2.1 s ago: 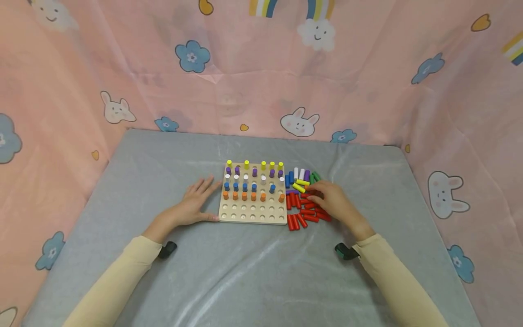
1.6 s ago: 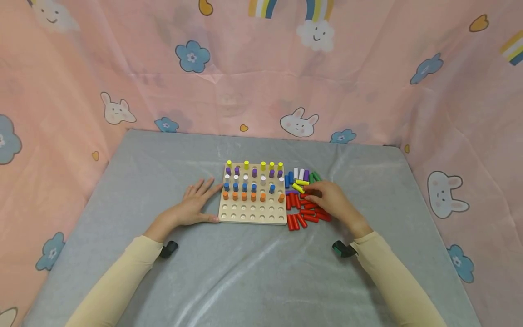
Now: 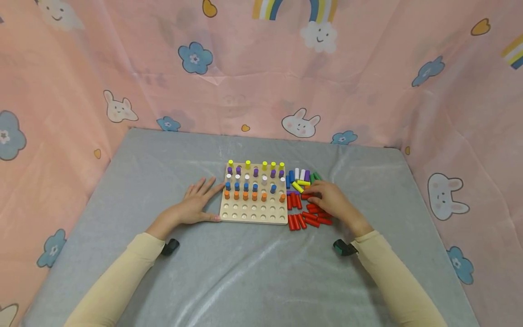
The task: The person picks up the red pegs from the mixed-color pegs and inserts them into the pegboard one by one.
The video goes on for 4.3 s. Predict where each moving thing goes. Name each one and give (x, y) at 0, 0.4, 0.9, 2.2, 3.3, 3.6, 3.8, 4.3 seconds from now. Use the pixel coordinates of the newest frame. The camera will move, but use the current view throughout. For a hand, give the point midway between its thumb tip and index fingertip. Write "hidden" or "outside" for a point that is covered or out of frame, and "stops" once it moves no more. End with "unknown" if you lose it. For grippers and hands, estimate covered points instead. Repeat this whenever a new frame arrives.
red wooden peg: (306, 196) (304, 194) (302, 193) (295, 193) (279, 194) (275, 195) (272, 196) (265, 197)
right hand: (312, 196) (310, 195) (307, 194) (299, 194) (285, 197) (281, 197) (278, 198) (271, 198)

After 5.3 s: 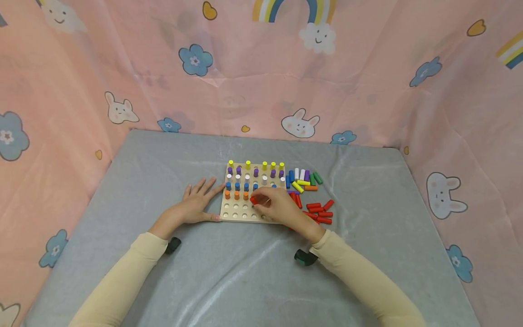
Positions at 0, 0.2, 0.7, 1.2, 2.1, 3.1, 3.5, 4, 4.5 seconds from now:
red wooden peg: (254, 200) (253, 200) (247, 199) (242, 197) (230, 198) (228, 200) stops
right hand: (259, 202) (258, 202) (253, 201) (248, 199) (237, 200) (234, 202) stops

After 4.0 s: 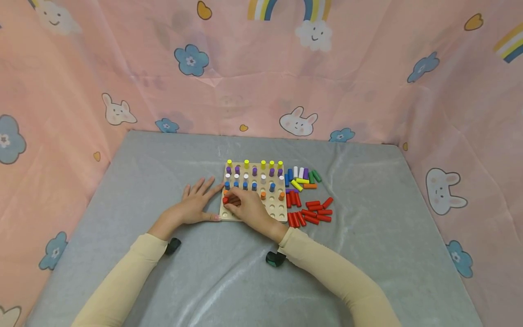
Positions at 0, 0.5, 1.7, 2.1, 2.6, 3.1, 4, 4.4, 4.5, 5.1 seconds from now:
right hand: (232, 202) (232, 202) (275, 193) (297, 190) (311, 194) (313, 198) stops

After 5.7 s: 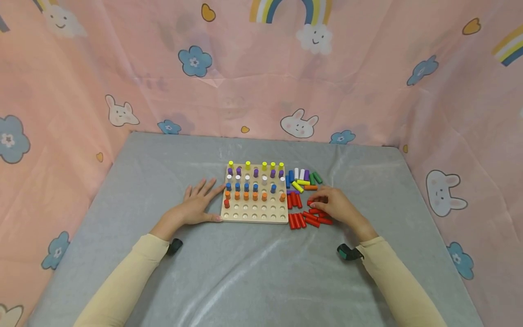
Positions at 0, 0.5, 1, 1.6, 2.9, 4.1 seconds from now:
red wooden peg: (312, 201) (312, 199) (308, 199) (298, 201) (282, 203) (267, 206)
right hand: (316, 203) (315, 199) (311, 199) (302, 202) (286, 205) (272, 207)

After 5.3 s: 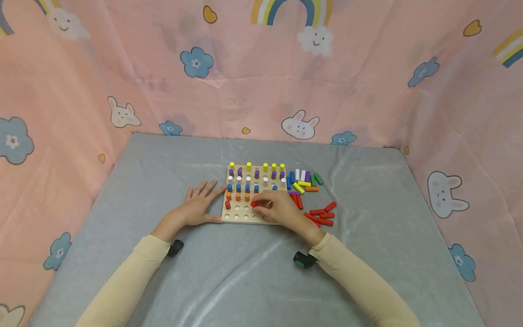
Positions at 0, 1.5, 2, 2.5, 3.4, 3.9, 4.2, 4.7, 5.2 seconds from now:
red wooden peg: (255, 203) (241, 203) (239, 202) stops
right hand: (260, 206) (247, 205) (244, 204) (243, 204) (243, 203) (244, 203) (245, 202) (254, 198) (272, 191)

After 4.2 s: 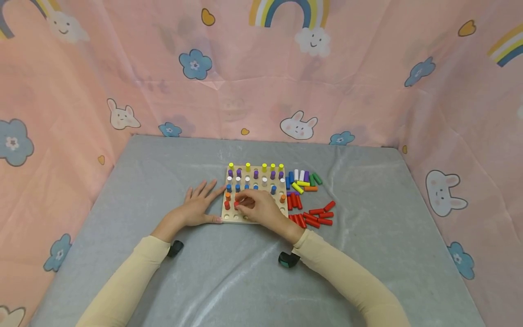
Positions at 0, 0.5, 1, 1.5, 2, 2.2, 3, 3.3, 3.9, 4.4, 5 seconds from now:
right hand: (244, 202) (253, 198) (271, 191) (288, 189) (297, 193) (299, 194) (302, 199) (302, 200) (303, 200) (304, 200) (304, 195)

